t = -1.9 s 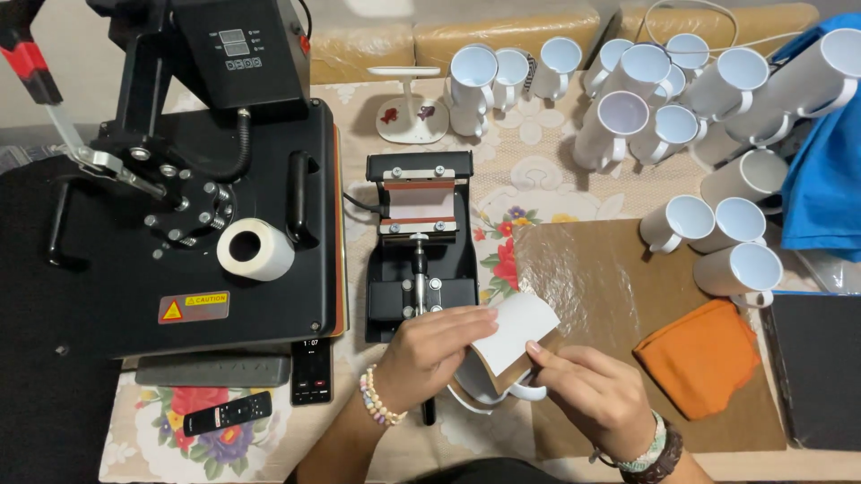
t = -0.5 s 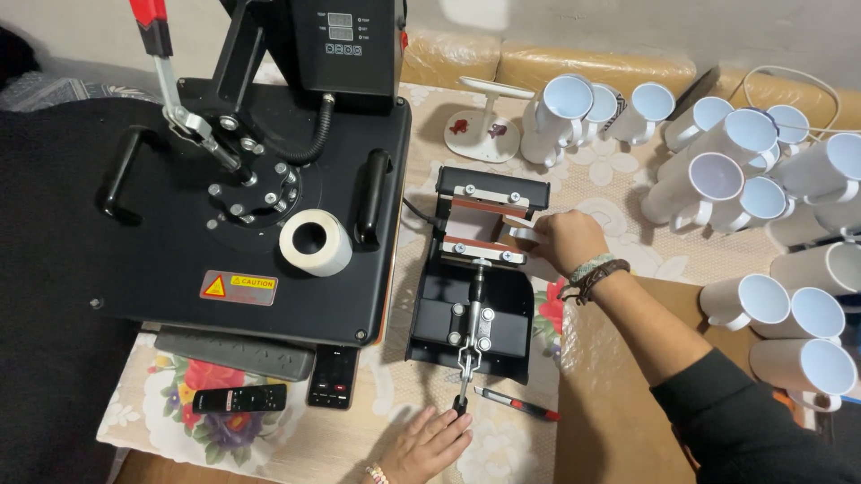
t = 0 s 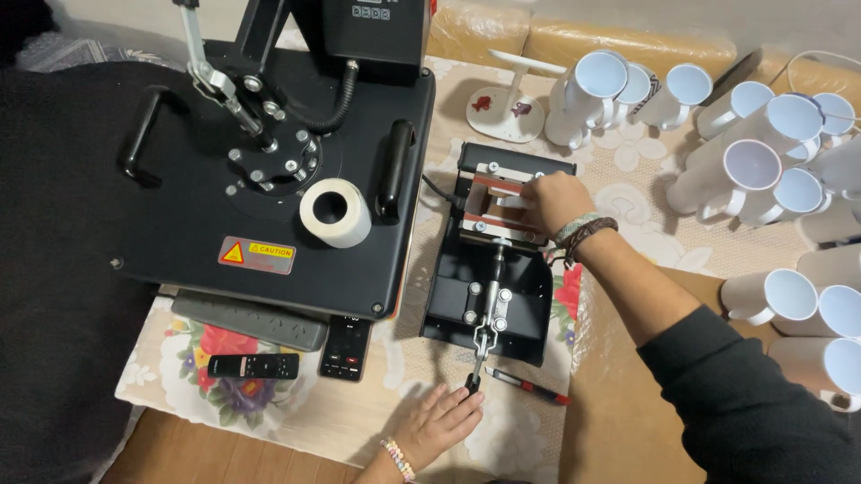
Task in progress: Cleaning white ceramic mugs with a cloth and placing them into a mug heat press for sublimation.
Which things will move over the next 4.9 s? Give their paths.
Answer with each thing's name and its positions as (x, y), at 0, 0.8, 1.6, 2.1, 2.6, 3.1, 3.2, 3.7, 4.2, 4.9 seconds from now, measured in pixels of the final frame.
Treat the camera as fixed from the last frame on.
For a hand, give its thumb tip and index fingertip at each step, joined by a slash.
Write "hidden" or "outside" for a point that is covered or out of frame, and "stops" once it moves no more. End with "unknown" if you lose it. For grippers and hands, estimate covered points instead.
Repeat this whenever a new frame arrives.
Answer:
black mug press lever: (471, 389) (468, 429) (496, 385) (521, 266) (514, 246) stops
left hand: (463, 415)/(480, 414) (456, 438)/(483, 428) (521, 410)/(515, 365) (545, 262)/(525, 294) (489, 159)/(488, 158) (371, 67)/(387, 13) (371, 64)/(387, 14) (375, 49)/(385, 12) (421, 20)/(421, 4) (651, 136)/(646, 132)
right hand: (524, 206)/(541, 212) (518, 202)/(515, 200) (574, 214)/(573, 202) (631, 310)/(632, 295) (608, 350)/(624, 323) (611, 351)/(625, 324) (611, 352)/(626, 325) (614, 355)/(627, 329) (606, 349)/(619, 324) (604, 348)/(615, 325)

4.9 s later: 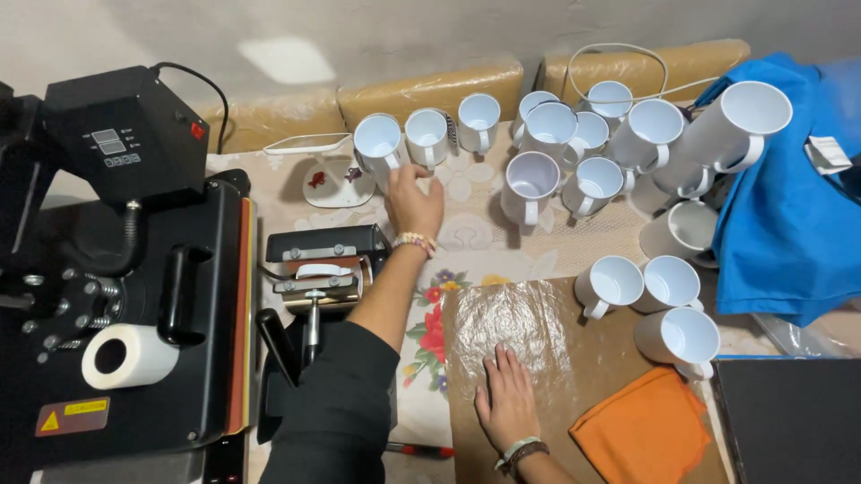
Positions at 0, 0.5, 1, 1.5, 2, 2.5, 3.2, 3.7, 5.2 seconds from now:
white mug wrapped in white paper: (379, 145) (381, 142) (398, 123) (455, 373) outside outside outside outside outside
left hand: (437, 183)/(431, 181) (411, 160)/(389, 150) (408, 145)/(403, 156) (437, 392)/(433, 392) outside outside outside/(425, 437) outside/(415, 436) outside/(411, 448)
right hand: (480, 388)/(485, 360) (479, 394)/(483, 364) (478, 392)/(481, 365) (504, 380)/(526, 334) outside/(488, 454) outside/(480, 456) outside/(431, 469) outside outside

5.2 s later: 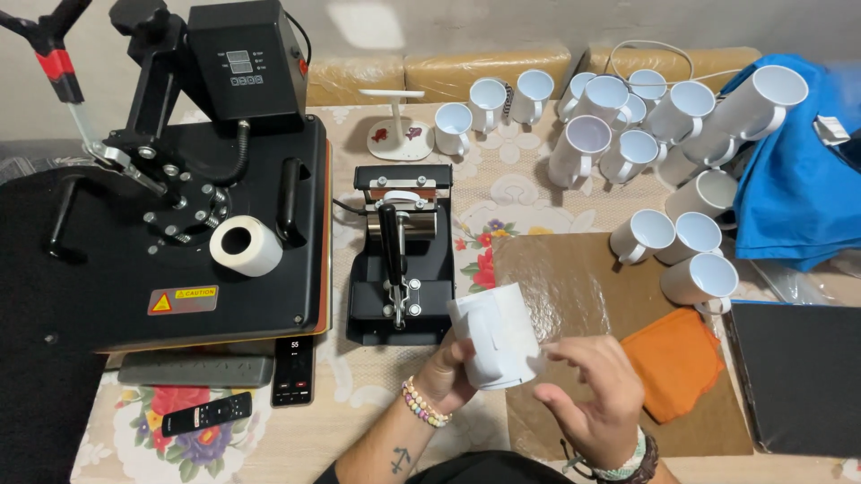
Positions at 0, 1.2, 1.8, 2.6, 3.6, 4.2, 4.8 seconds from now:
white mug wrapped in white paper: (495, 337) (493, 336) (503, 325) (515, 371) (515, 333) (504, 338) (507, 345)
left hand: (471, 347)/(504, 310) (483, 341)/(505, 308) (453, 300)/(535, 309) (524, 404)/(489, 320) (520, 372)/(505, 291) (517, 391)/(494, 283) (526, 390)/(485, 301)
right hand: (531, 390)/(547, 350) (517, 376)/(508, 340) (518, 367)/(592, 304) (572, 402)/(557, 386) (570, 355)/(560, 377) (554, 397)/(540, 376) (635, 356)/(701, 345)

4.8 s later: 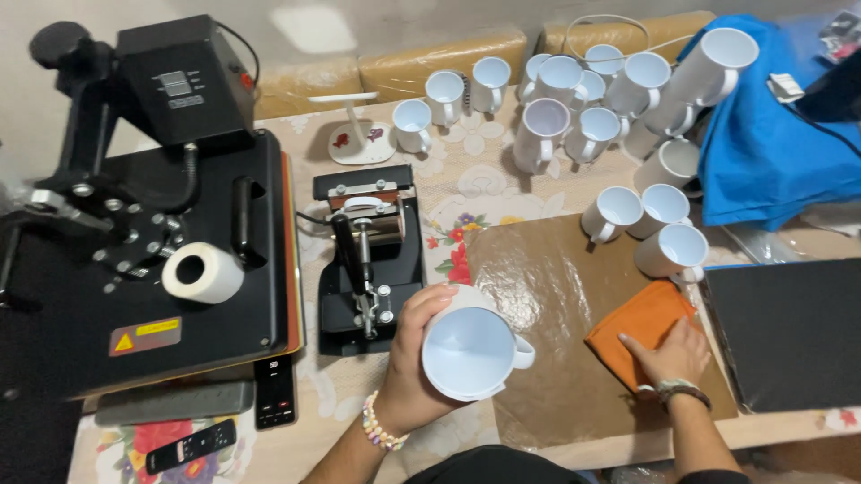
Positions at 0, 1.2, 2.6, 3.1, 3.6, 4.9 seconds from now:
white mug wrapped in white paper: (468, 346) (504, 314) stops
orange cloth: (643, 332) (601, 346) (475, 372) (476, 341) (493, 345) (477, 360)
left hand: (496, 388)/(444, 302) (485, 310)/(497, 274) (450, 345)/(459, 284) (420, 303)/(408, 275) (467, 350)/(476, 303) (458, 357)/(481, 330)
right hand: (620, 332)/(685, 314) (658, 323)/(628, 295) (525, 388)/(530, 378) (529, 335)/(508, 324) (518, 325)/(501, 318) (509, 399)/(486, 341)

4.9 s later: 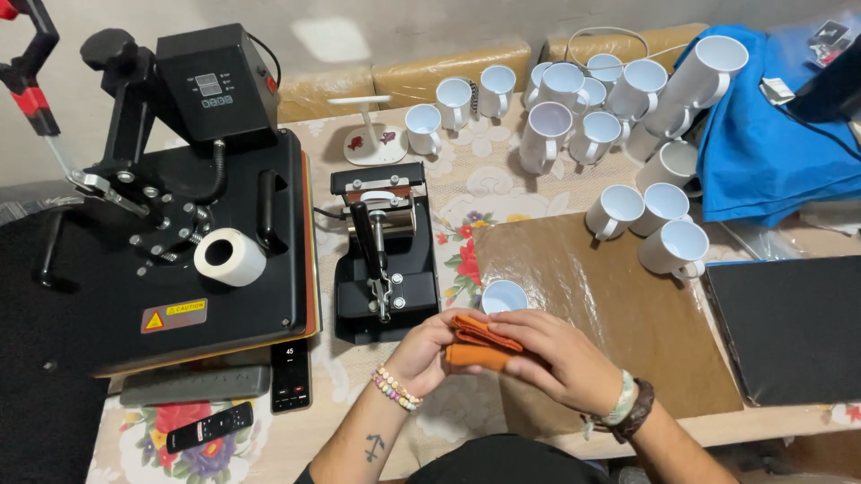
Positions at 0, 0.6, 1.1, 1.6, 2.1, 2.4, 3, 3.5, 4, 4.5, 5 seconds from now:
white mug wrapped in white paper: (504, 301) (500, 309) (501, 310) (501, 325) (495, 305) (501, 331) (481, 292) (490, 321) (480, 315) (481, 293) (463, 295)
orange cloth: (482, 343) (536, 303) (503, 308) (514, 308) (527, 308) hidden hidden hidden hidden (497, 317) (670, 237)
left hand: (463, 345)/(486, 320) (509, 352)/(479, 279) (517, 344)/(500, 290) (511, 359)/(516, 301) (496, 324)/(514, 286) (500, 361)/(527, 305) (497, 308)/(502, 278) (485, 354)/(512, 302) (478, 346)/(509, 292) (496, 315)/(499, 271) (494, 323)/(437, 260)
right hand: (511, 379)/(490, 325) (544, 326)/(542, 299) (516, 328)/(506, 309) (521, 333)/(516, 332) (492, 322)/(497, 323) (505, 349)/(514, 349) (462, 323)/(461, 322) (471, 316)/(469, 304) (473, 289)/(475, 266) (473, 275)/(475, 254) (692, 250)/(689, 216)

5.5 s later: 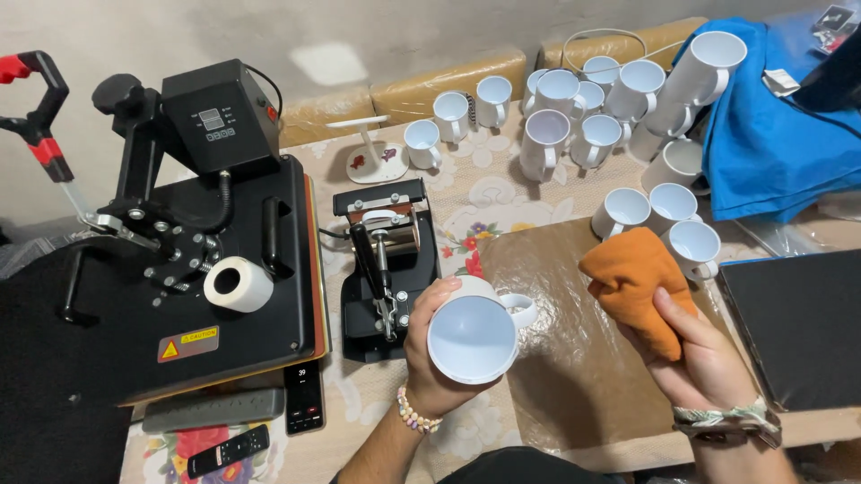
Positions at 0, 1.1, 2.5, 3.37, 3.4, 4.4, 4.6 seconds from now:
white mug wrapped in white paper: (472, 332) (480, 342) (507, 326) (530, 310) stops
orange cloth: (638, 285) (530, 345) (548, 345) (623, 314) (627, 310) (554, 347) (510, 352)
left hand: (509, 365)/(442, 297) (525, 368)/(486, 304) (528, 342)/(527, 308) (565, 353)/(505, 289) (573, 349)/(509, 288) (523, 342)/(503, 331) (485, 362)/(471, 356)
right hand: (657, 290)/(644, 251) (556, 368)/(529, 333) (534, 335)/(524, 320) (639, 336)/(635, 311) (639, 338)/(637, 308) (601, 348)/(596, 340) (565, 378)/(568, 372)

